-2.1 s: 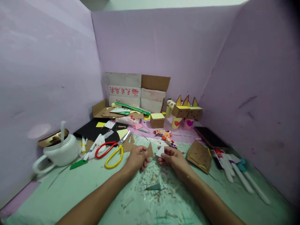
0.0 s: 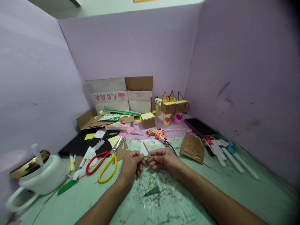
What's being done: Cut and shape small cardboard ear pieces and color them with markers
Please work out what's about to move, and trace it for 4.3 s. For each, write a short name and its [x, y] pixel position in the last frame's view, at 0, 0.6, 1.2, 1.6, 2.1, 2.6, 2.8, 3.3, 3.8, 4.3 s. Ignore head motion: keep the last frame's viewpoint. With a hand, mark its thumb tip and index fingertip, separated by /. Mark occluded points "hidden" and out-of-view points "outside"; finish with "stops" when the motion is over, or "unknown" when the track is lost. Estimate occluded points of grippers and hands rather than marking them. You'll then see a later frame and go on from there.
small brown cardboard triangle: [144, 151] [150, 153] [152, 159] [152, 159] [153, 164] [149, 158] [150, 159] [150, 159] [147, 157] [147, 156]
small cardboard triangle with a white side: [143, 149] [148, 153] [151, 160] [152, 160] [152, 164] [149, 159] stops
left hand: [146, 154]/[143, 160] [148, 154]/[147, 165] [149, 161]/[152, 167] [150, 160]/[152, 167] [150, 163]/[151, 170] [151, 163]/[148, 166] [150, 164]/[149, 166] [150, 164]/[148, 165] [149, 164]/[147, 162] [147, 160]/[145, 161]

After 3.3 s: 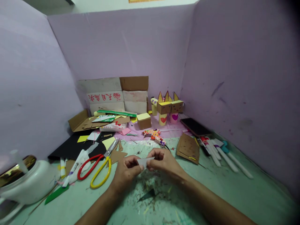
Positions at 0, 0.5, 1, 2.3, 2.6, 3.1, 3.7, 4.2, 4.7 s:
red and yellow scissors: [102, 159] [102, 159] [102, 159] [107, 158] [105, 158] [91, 145] [126, 162] [125, 162] [114, 162]
small brown cardboard triangle: [145, 162] [141, 160] [141, 159] [148, 160] [148, 159] [150, 156] [143, 170] [142, 169] [146, 163]
small cardboard triangle with a white side: [144, 162] [144, 161] [143, 161] [149, 161] [149, 161] [151, 157] [144, 170] [143, 169] [147, 165]
left hand: [144, 167]/[143, 168] [144, 167]/[141, 165] [142, 163]/[139, 164] [101, 172]/[107, 162] [97, 172]/[99, 170] [99, 153]/[100, 142] [144, 172]/[138, 155] [144, 172]/[139, 155] [116, 165]/[117, 157]
right hand: [147, 164]/[148, 162] [146, 164]/[147, 162] [142, 165]/[144, 163] [148, 159]/[150, 160] [147, 159]/[150, 160] [149, 157]/[149, 157] [141, 175]/[145, 173] [141, 174]/[146, 172] [146, 164]/[151, 163]

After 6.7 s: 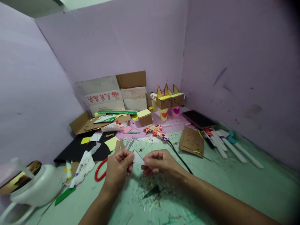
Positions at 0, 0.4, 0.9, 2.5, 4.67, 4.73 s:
red and yellow scissors: [118, 155] [118, 155] [118, 155] [124, 169] hidden [126, 170]
small brown cardboard triangle: [138, 157] [139, 160] [144, 166] [153, 148] [150, 152] [150, 152]
small cardboard triangle with a white side: [138, 159] [139, 160] [143, 166] [154, 150] [151, 153] [151, 154]
left hand: [136, 154]/[131, 159] [138, 156]/[133, 162] [144, 161]/[142, 167] [130, 175]/[135, 152] unknown
right hand: [143, 160]/[144, 162] [143, 161]/[143, 164] [145, 167]/[147, 168] [154, 149]/[155, 154] [152, 155]/[158, 161] [152, 154]/[157, 161]

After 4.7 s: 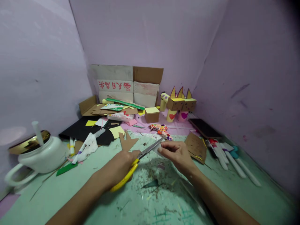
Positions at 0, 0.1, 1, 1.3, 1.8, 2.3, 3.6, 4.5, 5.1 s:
red and yellow scissors: hidden [133, 157] [115, 148] stops
small brown cardboard triangle: [157, 147] [157, 147] [150, 154] [152, 151] [151, 149] [147, 146] [151, 150] [147, 148] [147, 149]
small cardboard triangle with a white side: [157, 148] [157, 149] [150, 155] [152, 152] [152, 151] [160, 147] [155, 149] stops
right hand: [159, 149]/[164, 157] [158, 149]/[163, 156] [151, 158]/[150, 158] [154, 151]/[154, 148] [152, 154]/[149, 148] [160, 148]/[155, 140] [152, 152]/[154, 156] [153, 150]/[156, 150] [155, 154]/[155, 151]

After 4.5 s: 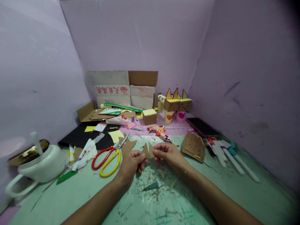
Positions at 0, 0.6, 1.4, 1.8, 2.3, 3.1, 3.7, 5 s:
small brown cardboard triangle: [146, 151] [145, 151] [146, 152] [147, 153] [145, 150] [147, 151] [151, 157] [153, 154]
small cardboard triangle with a white side: [151, 151] [151, 152] [150, 152] [148, 153] [145, 150] [147, 151] [152, 157] [153, 154]
left hand: [148, 153]/[146, 161] [148, 154]/[144, 161] [148, 155]/[145, 162] [148, 152]/[147, 161] [146, 151]/[145, 156] [147, 154]/[147, 160] [149, 159]/[150, 170] [152, 157]/[149, 161]
right hand: [151, 151]/[154, 151] [153, 155]/[154, 153] [152, 156]/[153, 153] [149, 155]/[150, 153] [147, 157]/[147, 153] [146, 159]/[150, 157] [152, 151]/[149, 150] [152, 152]/[155, 159]

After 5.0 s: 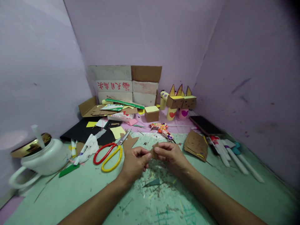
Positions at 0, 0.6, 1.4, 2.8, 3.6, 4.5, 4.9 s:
small brown cardboard triangle: [155, 151] [153, 155] [152, 153] [141, 144] [109, 128] [151, 153] [150, 151]
left hand: [154, 154]/[151, 158] [151, 158]/[150, 163] [152, 156]/[147, 157] [141, 143]/[137, 149] [107, 131]/[106, 132] [154, 154]/[148, 159] [154, 154]/[148, 161]
right hand: [155, 149]/[157, 156] [152, 152]/[154, 156] [154, 148]/[152, 148] [153, 150]/[151, 149] [155, 178]/[150, 179] [150, 150]/[154, 155] [158, 144]/[157, 148]

